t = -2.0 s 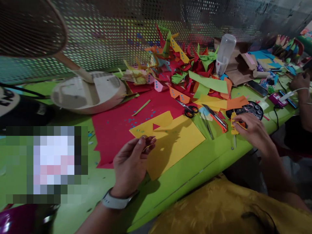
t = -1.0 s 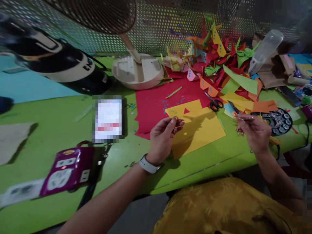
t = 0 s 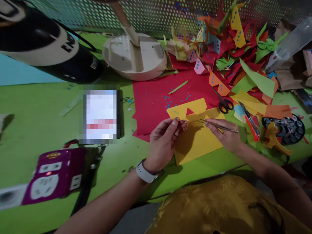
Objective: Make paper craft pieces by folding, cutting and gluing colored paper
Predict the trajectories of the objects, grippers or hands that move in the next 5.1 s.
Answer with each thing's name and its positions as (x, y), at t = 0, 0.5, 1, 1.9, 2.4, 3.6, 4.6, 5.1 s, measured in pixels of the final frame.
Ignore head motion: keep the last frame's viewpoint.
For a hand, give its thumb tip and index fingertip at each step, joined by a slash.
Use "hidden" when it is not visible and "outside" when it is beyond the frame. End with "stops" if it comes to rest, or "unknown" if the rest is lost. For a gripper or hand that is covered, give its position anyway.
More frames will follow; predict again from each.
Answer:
metal tweezers: (220, 127) (219, 127) (224, 123) (227, 122) (227, 122) (227, 125) (237, 118) (226, 129)
folded yellow paper piece: (187, 109) (188, 109) (188, 109) (196, 120) (196, 119) (197, 122) (199, 123) (203, 126)
left hand: (179, 120)/(176, 120) (179, 121)/(177, 120) (180, 121)/(179, 120) (192, 129)/(192, 128) (194, 130)/(194, 129) (192, 129)/(190, 131) (195, 131)/(191, 132) (199, 136)/(192, 135)
right hand: (209, 125)/(204, 123) (208, 126)/(203, 125) (212, 123)/(209, 122) (215, 120)/(212, 120) (216, 119)/(212, 120) (216, 122)/(213, 122) (229, 118)/(223, 109) (211, 127)/(210, 114)

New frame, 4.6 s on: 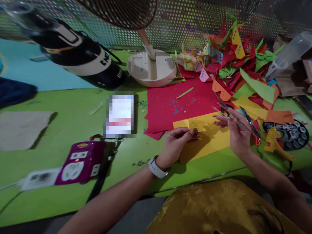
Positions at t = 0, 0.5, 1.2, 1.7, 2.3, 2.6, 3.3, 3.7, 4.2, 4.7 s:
metal tweezers: (234, 118) (225, 129) (224, 129) (230, 125) (219, 132) (222, 129) (240, 125) (231, 125) (229, 127) (224, 133)
left hand: (197, 130)/(193, 133) (200, 135)/(195, 135) (192, 128)/(189, 126) (190, 126)/(189, 126) (198, 131)/(195, 131) (181, 122)/(189, 128) (200, 133)/(197, 130) (198, 133)/(194, 128) (203, 136)/(196, 140) (201, 134)/(197, 139)
right hand: (227, 119)/(223, 111) (212, 127)/(211, 116) (211, 130)/(211, 119) (216, 125)/(219, 114) (207, 135)/(207, 124) (210, 132)/(210, 121) (223, 123)/(230, 111) (215, 127)/(223, 110) (213, 128)/(217, 117) (208, 134)/(211, 124)

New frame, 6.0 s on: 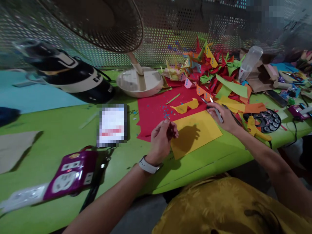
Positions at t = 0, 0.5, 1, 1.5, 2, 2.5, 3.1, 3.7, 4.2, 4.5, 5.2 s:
yellow hot glue gun: (253, 128) (253, 128) (253, 128) (253, 128) (261, 121) (230, 90) (226, 94) (226, 96) (225, 99) (222, 101) (212, 107)
metal tweezers: (217, 111) (223, 127) (219, 122) stops
folded yellow paper piece: (185, 106) (185, 106) (185, 106) (185, 106) (185, 106) (193, 103) (202, 105) (202, 107) (199, 111) (198, 112) (189, 109)
left hand: (172, 118)/(174, 126) (180, 122)/(180, 127) (180, 122)/(179, 124) (173, 116)/(174, 121) (185, 105)/(185, 102) (190, 104)/(188, 107) (191, 105)/(190, 107) (193, 104)/(190, 109) (196, 113)/(191, 115) (195, 106)/(194, 110) (187, 104)/(187, 111)
right hand: (208, 112)/(205, 106) (221, 126)/(212, 123) (243, 132)/(235, 123) (259, 136)/(256, 128) (263, 134)/(263, 125) (219, 102)/(221, 106) (211, 103)/(217, 103) (210, 106)/(214, 109) (210, 108)/(209, 112) unknown

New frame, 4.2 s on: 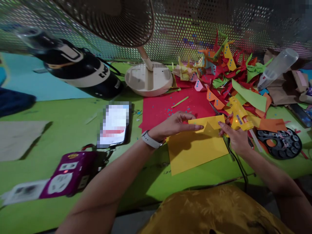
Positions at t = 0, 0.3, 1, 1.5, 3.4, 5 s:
yellow hot glue gun: (239, 116) (235, 119) (220, 129) (220, 128) (221, 129) hidden
folded yellow paper piece: (207, 125) (205, 127) (195, 122) (195, 122) (194, 123) (192, 119)
left hand: (202, 129)/(197, 129) (203, 121)/(201, 122) (194, 117)/(193, 123) (195, 118)/(194, 124) (195, 119)/(196, 123) (190, 117)/(187, 116)

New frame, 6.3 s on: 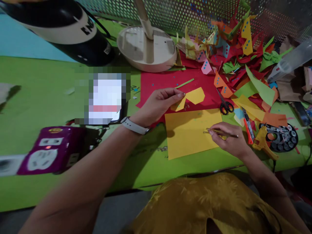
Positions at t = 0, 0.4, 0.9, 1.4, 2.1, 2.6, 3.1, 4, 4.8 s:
metal tweezers: (223, 133) (231, 126) (225, 128) (227, 128) (223, 133) (224, 133) (225, 133) (239, 138) (239, 136)
folded yellow paper piece: (189, 99) (186, 98) (188, 99) (189, 100) (191, 102) (191, 102) (191, 103) (203, 120) (206, 122)
left hand: (185, 97)/(184, 98) (183, 96)/(182, 97) (185, 97)/(183, 99) (187, 99)/(184, 101) (188, 100)/(185, 103) (187, 100)/(186, 103) (187, 100)/(185, 103) (202, 116)/(201, 121) (205, 121)/(204, 125)
right hand: (211, 131)/(209, 132) (220, 122)/(216, 117) (216, 124)/(210, 122) (217, 123)/(213, 122) (213, 128)/(209, 126) (214, 128)/(210, 125) (215, 127)/(212, 126) (228, 134)/(226, 129) (227, 131)/(225, 127)

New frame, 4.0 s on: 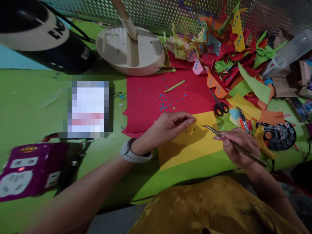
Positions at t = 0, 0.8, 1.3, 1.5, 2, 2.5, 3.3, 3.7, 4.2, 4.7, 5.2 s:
metal tweezers: (234, 145) (234, 142) (235, 144) (234, 143) (232, 130) (228, 128) (228, 130) (227, 130) (226, 132) (234, 128) (238, 129)
folded yellow paper piece: (196, 124) (200, 126) (199, 126) (199, 126) (202, 132) (203, 140) (203, 141) (203, 141) (205, 141) (202, 134) (202, 125)
left hand: (195, 121)/(195, 125) (198, 126)/(198, 129) (198, 125)/(198, 129) (198, 126)/(198, 130) (199, 131)/(198, 134) (203, 142)/(202, 144) (205, 143)/(201, 144) (204, 143)/(201, 145) (208, 140)/(201, 143) (171, 92)/(172, 106) (207, 142)/(205, 135)
right hand: (222, 139)/(219, 135) (222, 135)/(218, 133) (222, 138)/(221, 135) (221, 138)/(219, 134) (215, 128)/(215, 121) (212, 133)/(215, 123) (212, 133)/(214, 124) (212, 134)/(213, 124) (210, 135)/(210, 124) (216, 127)/(220, 116) (224, 123)/(228, 113)

